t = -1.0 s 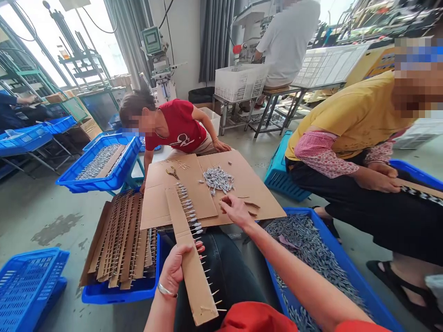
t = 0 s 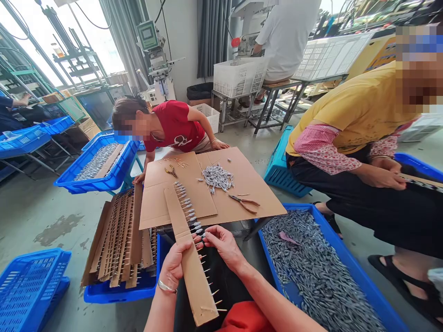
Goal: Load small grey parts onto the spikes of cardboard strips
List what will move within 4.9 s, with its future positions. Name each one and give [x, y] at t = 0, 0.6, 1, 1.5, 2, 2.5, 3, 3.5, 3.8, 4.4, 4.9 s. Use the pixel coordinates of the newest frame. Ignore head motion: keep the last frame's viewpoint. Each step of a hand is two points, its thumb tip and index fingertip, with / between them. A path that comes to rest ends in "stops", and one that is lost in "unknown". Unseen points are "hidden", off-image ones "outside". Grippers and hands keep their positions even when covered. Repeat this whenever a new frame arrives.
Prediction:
small grey part: hidden hidden hidden hidden hidden [210, 228] [204, 238] [202, 241] [202, 242] stops
left hand: [193, 241]/[195, 235] [195, 238]/[194, 236] [198, 241]/[195, 237] [195, 239]/[194, 237] [190, 241]/[194, 242] [194, 245]/[198, 240] [195, 245]/[198, 239] [200, 246]/[197, 242] [200, 247]/[198, 243] [192, 243]/[195, 244] [198, 252]/[198, 246]
right hand: [205, 233]/[206, 233] [202, 236]/[202, 237] [201, 239]/[202, 241] [205, 223]/[203, 226] [214, 193]/[210, 192] [211, 222]/[211, 222] [205, 237]/[207, 240] [203, 238]/[208, 247] [201, 241]/[206, 248] [213, 193]/[211, 195] [213, 245]/[209, 247]

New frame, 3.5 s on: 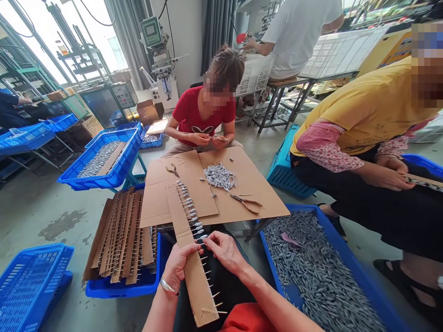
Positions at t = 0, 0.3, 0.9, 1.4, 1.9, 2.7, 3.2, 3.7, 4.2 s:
right hand: [203, 238]/[208, 246] [201, 240]/[206, 248] [214, 192]/[212, 194] [213, 245]/[209, 247] [210, 243]/[209, 252] [208, 243]/[209, 252] [204, 244]/[207, 249] [203, 245]/[208, 250] [209, 233]/[210, 239]

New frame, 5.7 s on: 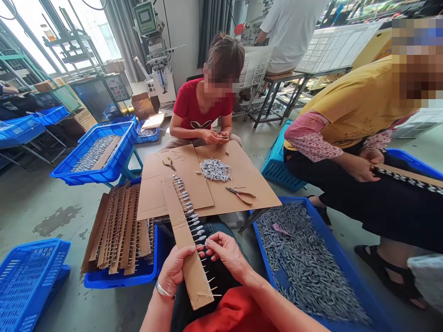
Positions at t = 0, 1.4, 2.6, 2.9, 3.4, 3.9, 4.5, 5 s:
cardboard strip with spikes: [184, 241] [180, 233] [184, 239] stops
left hand: [196, 248]/[197, 242] [191, 245]/[191, 246] [200, 254]/[195, 246] [200, 254]/[195, 247] [200, 255]/[195, 246] [199, 256]/[193, 247] [198, 255]/[193, 246] [190, 245]/[191, 249]
right hand: [205, 240]/[208, 243] [222, 179]/[222, 178] [211, 252]/[205, 254] [210, 253]/[204, 255] [209, 252]/[203, 254] [204, 249]/[210, 251] [201, 252]/[209, 254] [232, 184]/[229, 185]

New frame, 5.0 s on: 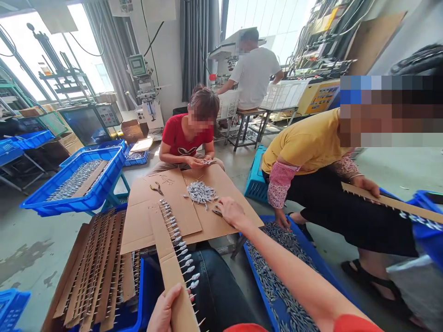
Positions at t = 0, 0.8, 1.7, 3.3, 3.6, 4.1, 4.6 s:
cardboard strip with spikes: [171, 272] [174, 274] [174, 273] [166, 265] stops
small grey part: hidden [205, 292] [201, 293] [190, 276] [191, 277] hidden hidden
small grey part: hidden hidden hidden hidden [204, 262] [195, 286] [207, 286]
left hand: [181, 281]/[183, 286] [191, 299]/[191, 293] [192, 299]/[192, 294] [174, 279]/[178, 280] [181, 284]/[181, 283] [186, 289]/[184, 286] [181, 280]/[182, 284]
right hand: [220, 207]/[218, 209] [206, 286]/[206, 288] [203, 288]/[202, 291] [209, 208]/[207, 206] [203, 255]/[203, 257] [194, 279]/[195, 285] [207, 272]/[207, 280]

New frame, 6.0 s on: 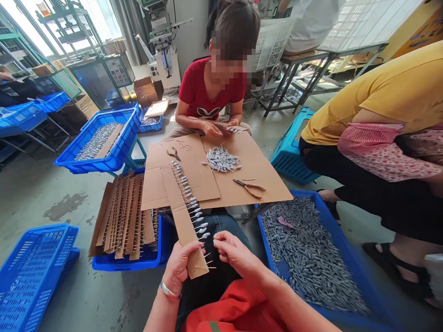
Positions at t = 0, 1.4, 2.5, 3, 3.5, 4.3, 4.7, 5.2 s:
small grey part: [215, 240] [206, 242] [205, 241] hidden hidden hidden hidden hidden
left hand: [200, 242]/[197, 239] [202, 243]/[198, 237] [201, 244]/[197, 239] [192, 237]/[193, 239] [197, 245]/[198, 245] [202, 248]/[199, 244] stops
right hand: [212, 241]/[214, 243] [207, 244]/[205, 241] [207, 244]/[206, 247] [226, 173]/[224, 174] [225, 171]/[223, 170] [211, 247]/[207, 251] [211, 248]/[207, 252] [210, 245]/[211, 252]

